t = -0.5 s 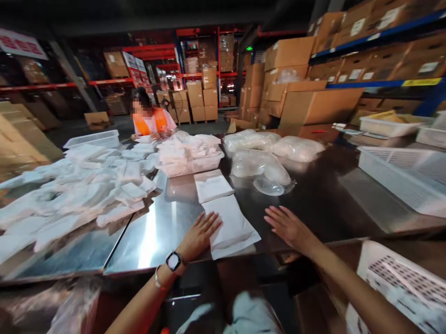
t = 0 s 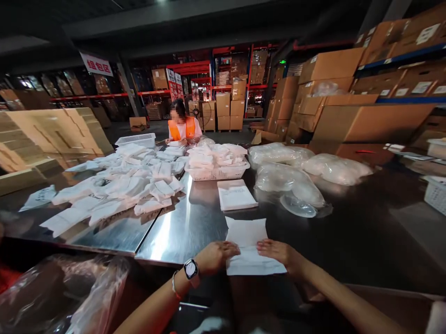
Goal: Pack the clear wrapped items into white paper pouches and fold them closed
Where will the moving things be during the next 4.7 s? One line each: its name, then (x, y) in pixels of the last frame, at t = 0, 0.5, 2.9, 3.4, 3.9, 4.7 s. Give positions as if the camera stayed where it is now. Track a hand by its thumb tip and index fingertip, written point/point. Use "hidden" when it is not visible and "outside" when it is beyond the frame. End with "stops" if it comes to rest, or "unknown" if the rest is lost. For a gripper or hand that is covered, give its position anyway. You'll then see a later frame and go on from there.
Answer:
white paper pouch: hidden hidden (239, 197) (239, 198) (239, 199) (242, 213)
clear wrapped disc: (299, 205) (299, 205) (302, 206) (303, 210) (302, 208) (254, 244)
left hand: (233, 261)/(242, 256) (228, 241)/(231, 255) unknown
right hand: (269, 264)/(256, 256) (271, 245)/(277, 262) (288, 206)/(287, 208) (295, 186)/(300, 187) (300, 213)/(298, 212) (264, 253)/(256, 248)

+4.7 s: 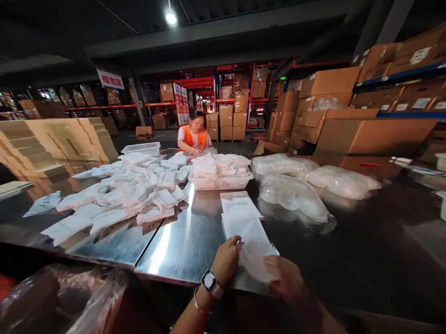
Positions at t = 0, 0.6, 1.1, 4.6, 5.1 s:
white paper pouch: (245, 225) (245, 221) (243, 217) (263, 236) (261, 240)
left hand: (239, 252)/(246, 252) (241, 254)/(255, 238) (237, 238)/(233, 222) (265, 237)/(268, 233) (243, 258)/(243, 240)
right hand: (270, 272)/(262, 265) (259, 250)/(252, 249) (254, 238)/(252, 241) unknown

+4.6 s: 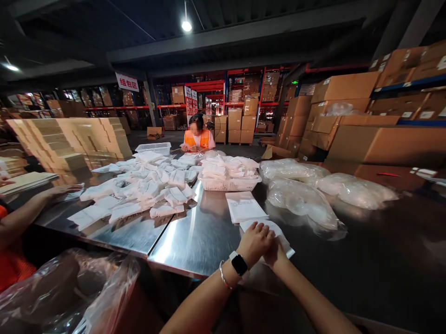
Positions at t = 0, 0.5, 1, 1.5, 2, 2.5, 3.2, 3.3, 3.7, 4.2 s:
white paper pouch: (270, 237) (268, 241) (272, 246) (272, 244) (279, 256) (284, 265) (267, 237) (266, 239) (263, 260) (264, 260)
left hand: (272, 237)/(275, 234) (249, 256)/(250, 239) (253, 258)/(252, 247) (258, 260)/(245, 239) (262, 265)/(250, 242) (257, 256)/(274, 255) (250, 227)/(253, 238) (250, 236)/(252, 247) (246, 253)/(250, 262) (241, 249)/(244, 260)

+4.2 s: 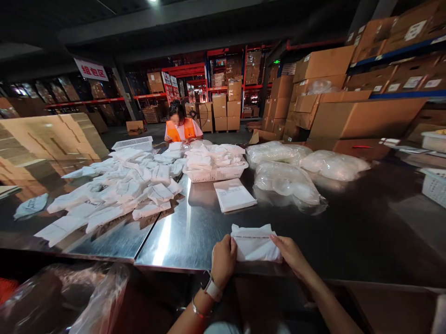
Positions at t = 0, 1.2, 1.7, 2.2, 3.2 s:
white paper pouch: (254, 244) (151, 175) hidden hidden hidden
left hand: (232, 237)/(235, 247) (169, 194)/(170, 178) (226, 199)/(233, 198) (233, 205)/(229, 206) (230, 202)/(233, 203)

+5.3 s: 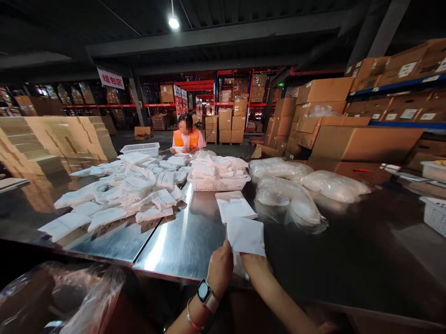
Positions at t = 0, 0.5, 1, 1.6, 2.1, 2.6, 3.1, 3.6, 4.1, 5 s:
white paper pouch: (245, 236) (238, 230) (236, 231) (237, 231) (242, 242) (243, 244) (240, 249) (241, 253) (242, 250) (245, 247)
left hand: (228, 253)/(234, 253) (223, 246)/(225, 243) (227, 241)/(225, 239) (226, 242)/(226, 229) (230, 255)/(220, 236) (225, 249)/(237, 240) (227, 263)/(236, 263) (223, 240)/(224, 254) (232, 242)/(235, 237) (237, 259)/(242, 249)

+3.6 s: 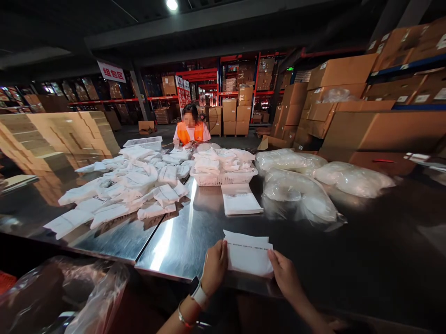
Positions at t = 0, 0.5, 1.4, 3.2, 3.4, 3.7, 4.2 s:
white paper pouch: (241, 200) (241, 200) (241, 200) (244, 198) (242, 197) (261, 221) (258, 218)
left hand: (228, 240)/(230, 254) (239, 242)/(242, 236) (244, 259)/(249, 248) (234, 208)/(238, 210) (240, 212)/(244, 213) (256, 234)/(251, 236) (250, 231)/(250, 234)
right hand: (268, 249)/(270, 265) (263, 246)/(264, 258) unknown

